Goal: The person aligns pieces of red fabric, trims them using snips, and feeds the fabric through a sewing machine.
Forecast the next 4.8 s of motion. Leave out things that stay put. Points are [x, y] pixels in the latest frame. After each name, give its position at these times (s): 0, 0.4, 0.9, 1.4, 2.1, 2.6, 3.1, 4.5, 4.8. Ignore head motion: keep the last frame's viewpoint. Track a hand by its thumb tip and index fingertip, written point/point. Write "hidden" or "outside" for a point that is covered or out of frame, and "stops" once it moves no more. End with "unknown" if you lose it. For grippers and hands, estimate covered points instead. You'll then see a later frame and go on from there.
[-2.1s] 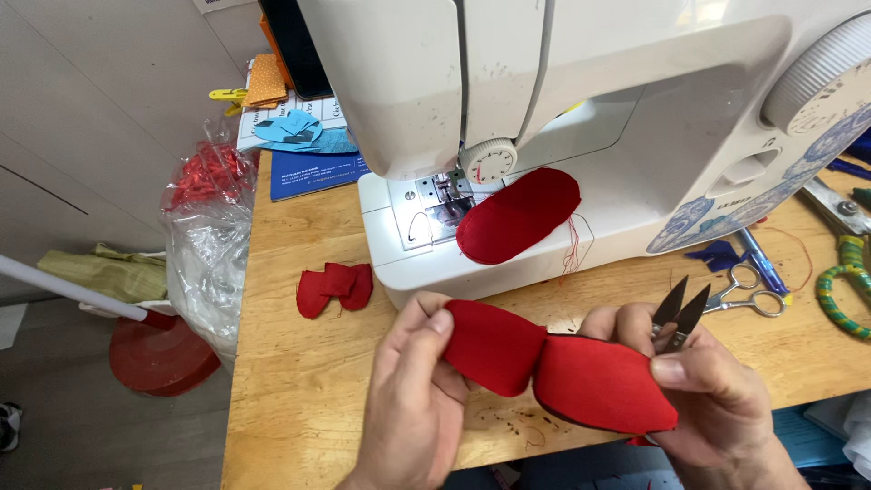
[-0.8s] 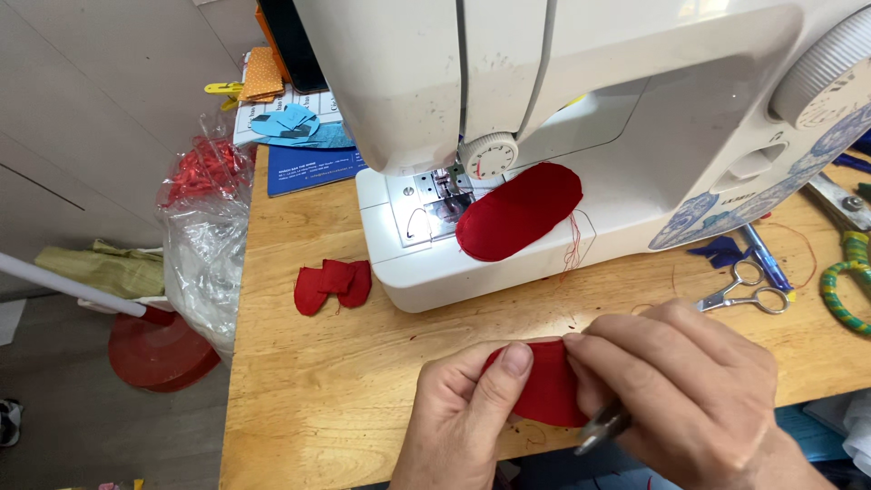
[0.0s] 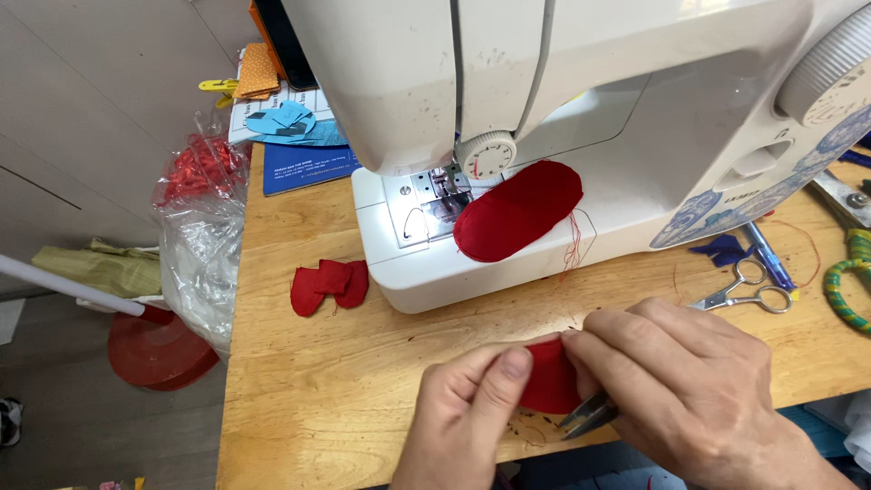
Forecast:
dark metal thread snips: [593, 412] [677, 360] [720, 372] [715, 455] [703, 442] [695, 434] [687, 398] [632, 325] [635, 344]
red fabric piece with dark edge: [548, 377] [579, 394] [565, 397] [563, 392] [562, 386] [564, 393] [576, 407] [511, 358] [511, 364]
left hand: [524, 349]/[561, 381] [519, 354]/[568, 362] [500, 339]/[549, 354] [503, 336]/[557, 357] [498, 342]/[552, 354] [510, 353]/[560, 364] [511, 333]/[528, 385] [445, 328]/[484, 343] [543, 415]/[494, 286]
right hand: [588, 344]/[571, 335] [623, 347]/[617, 355] [612, 384]/[636, 361] [647, 394]/[612, 377] [629, 376]/[642, 372] [626, 368]/[614, 344] [636, 367]/[626, 380] [552, 347]/[548, 333] [558, 373]/[564, 365]

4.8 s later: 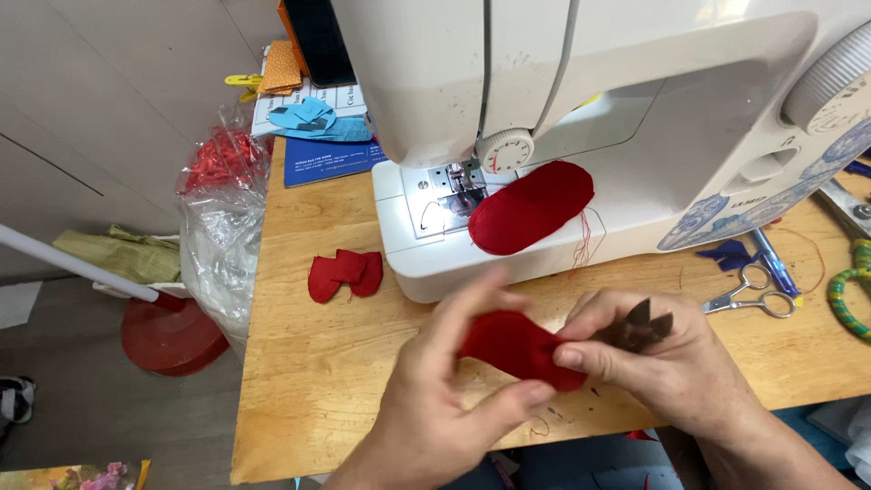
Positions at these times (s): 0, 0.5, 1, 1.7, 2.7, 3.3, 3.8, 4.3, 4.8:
dark metal thread snips: [636, 331] [700, 397] outside hidden [799, 415] [860, 321] [807, 303] [760, 285] [658, 262]
red fabric piece with dark edge: [517, 347] [565, 355] [605, 393] [623, 298] [581, 264] [607, 306] [591, 315] [512, 294] [558, 316]
left hand: [546, 389]/[504, 269] [543, 375]/[539, 390] [619, 468]/outside [632, 339]/[617, 380] [557, 304]/[561, 347] [574, 288]/[580, 278] [528, 298]/[539, 318] [500, 293]/[481, 308] [540, 297]/[516, 324]
right hand: [561, 356]/[567, 349] [593, 376]/[614, 375] [661, 439]/[649, 400] [639, 378]/[714, 392] [661, 301]/[650, 277] [746, 346]/[721, 356] [715, 332]/[706, 352] [690, 327]/[638, 264] [590, 275]/[586, 299]

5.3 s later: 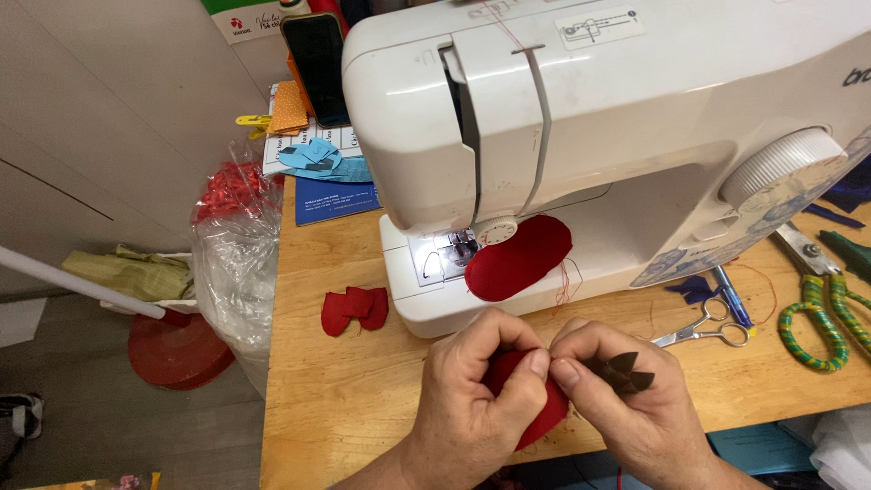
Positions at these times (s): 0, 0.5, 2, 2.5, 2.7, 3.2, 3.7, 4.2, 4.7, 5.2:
dark metal thread snips: [619, 374] [627, 357] [671, 341] [748, 367] [654, 373] [672, 369] [672, 377] [659, 347] [668, 339] [682, 346]
red fabric piece: hidden hidden hidden hidden hidden hidden hidden [564, 356] [557, 350] [534, 363]
red fabric piece with dark edge: [533, 402] [535, 389] [563, 410] [532, 381] [570, 319] [592, 333] [607, 339] [598, 387] [625, 377] [632, 394]
left hand: [541, 357]/[532, 362] [530, 347]/[538, 328] [555, 375]/[555, 345] [535, 354]/[524, 324] [553, 359]/[563, 354] [597, 371]/[578, 351] [582, 383]/[587, 359] [551, 337]/[559, 333] [573, 363]/[567, 317] [528, 353]/[557, 330]
right hand: [559, 365]/[558, 384] [609, 342]/[543, 330] [620, 339]/[617, 367] [650, 335]/[685, 340] [587, 380]/[577, 356] [606, 367]/[584, 319] [616, 379]/[596, 340] [605, 353]/[605, 351] [640, 361]/[621, 349] [642, 366]/[593, 345]

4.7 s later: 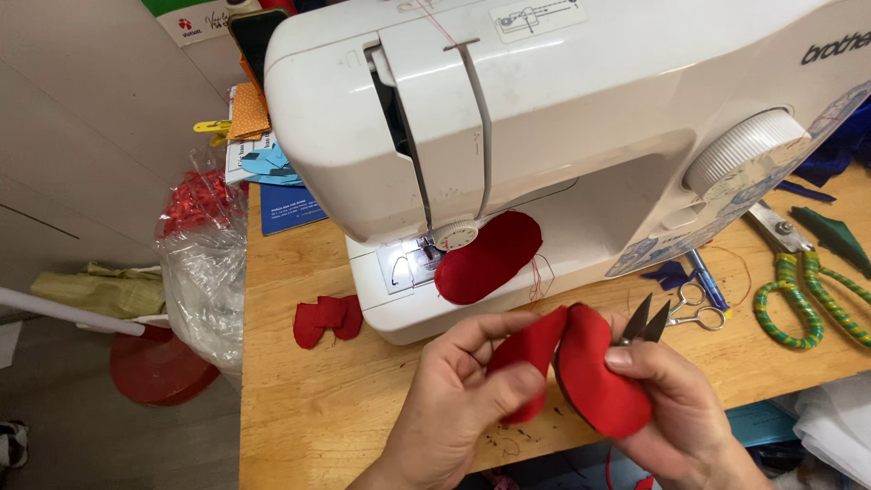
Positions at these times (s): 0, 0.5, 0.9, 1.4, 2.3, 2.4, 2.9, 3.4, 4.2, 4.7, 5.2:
dark metal thread snips: [640, 333] [653, 341] [661, 355] [668, 356] [653, 287] [654, 295] [660, 342] [667, 404] [634, 315] [621, 329] [670, 399]
red fabric piece: [524, 357] [502, 371] [504, 381] [501, 384] [549, 430] [554, 414] [573, 412] [559, 411] [513, 392] [511, 377] [515, 383]
red fabric piece with dark edge: [599, 374] [605, 394] [607, 397] [612, 398] [586, 379] [575, 357] [592, 352] [582, 351] [585, 345] [581, 353] [570, 383]
left hand: [539, 371]/[535, 320] [496, 361]/[524, 335] [531, 365]/[530, 363] [521, 369]/[520, 367] [566, 414]/[587, 375] [563, 403]/[576, 351] [583, 415]/[587, 348] [571, 409]/[575, 348] [516, 367]/[506, 324] [479, 348]/[471, 329] [489, 364]/[477, 344]
right hand: [613, 357]/[594, 345] [613, 366]/[566, 344] [595, 371]/[605, 384] [601, 375]/[610, 390] [612, 293]/[608, 249] [701, 263]/[658, 229] [617, 383]/[603, 411] [692, 411]/[636, 426] [595, 362]/[621, 345] [605, 347]/[564, 308] [602, 427]/[593, 363]

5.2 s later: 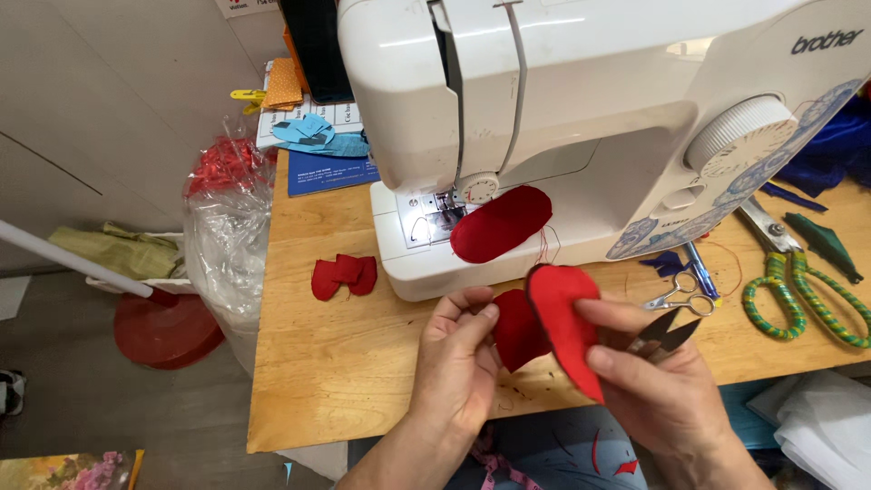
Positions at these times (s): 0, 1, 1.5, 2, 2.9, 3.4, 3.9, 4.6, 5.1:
dark metal thread snips: [657, 340] [626, 346] [610, 349] [614, 330] [648, 322] [609, 344] [616, 339] [599, 343] [586, 339]
red fabric piece: [519, 329] [534, 294] [519, 316] [505, 337] [507, 314] [552, 334] [555, 336] [529, 328] [520, 327]
red fabric piece with dark edge: [569, 327] [536, 341] [527, 332] [541, 322] [576, 305] [542, 285] [542, 287] hidden hidden
left hand: [496, 311]/[486, 294] [501, 309]/[495, 288] [488, 299]/[476, 282] [497, 298]/[493, 282] [487, 297]/[488, 256] [528, 286]/[520, 282] [519, 293]/[512, 292] [506, 279]/[500, 282] [497, 273]/[486, 272]
right hand: [595, 365]/[591, 309] [551, 379]/[582, 335] [557, 354]/[554, 345] [561, 334]/[556, 317] [591, 314]/[587, 284] [556, 341]/[548, 304] [565, 333]/[551, 308] [581, 350]/[537, 323] [549, 358]/[525, 347]

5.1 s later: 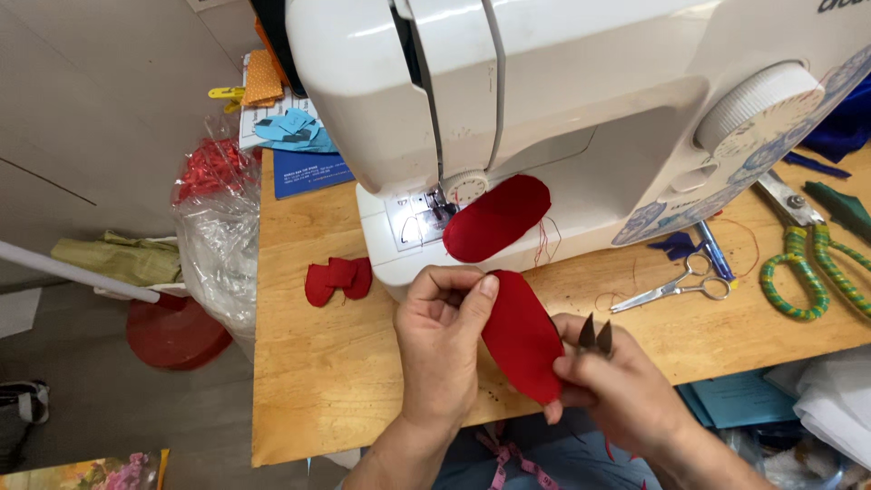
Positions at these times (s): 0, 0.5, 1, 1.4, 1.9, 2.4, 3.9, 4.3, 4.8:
dark metal thread snips: [593, 343] [587, 352] [584, 366] [584, 330] [590, 305] [553, 296] [619, 323] [534, 288] [492, 222]
red fabric piece: [521, 336] [522, 338] [523, 359] [537, 353] [541, 326] [508, 320] [584, 350] [430, 370] [379, 333]
oval red fabric piece with threads: [497, 218] [497, 218] [497, 218] [497, 218] [460, 235] [446, 320] [394, 354] stops
left hand: [491, 281]/[480, 281] [488, 307]/[477, 292] [489, 321]/[472, 312] [501, 303]/[478, 287] [433, 264]/[440, 258] [451, 338]/[446, 360] [534, 367]/[531, 354] [441, 369]/[434, 358] [373, 332]/[365, 332]
right hand: [554, 365]/[528, 352] [550, 370]/[518, 357] [540, 361]/[526, 384] [537, 336]/[525, 328] [548, 312]/[539, 301] [514, 292]/[505, 296] [585, 342]/[577, 340] [481, 303]/[485, 268] [502, 227]/[477, 200]

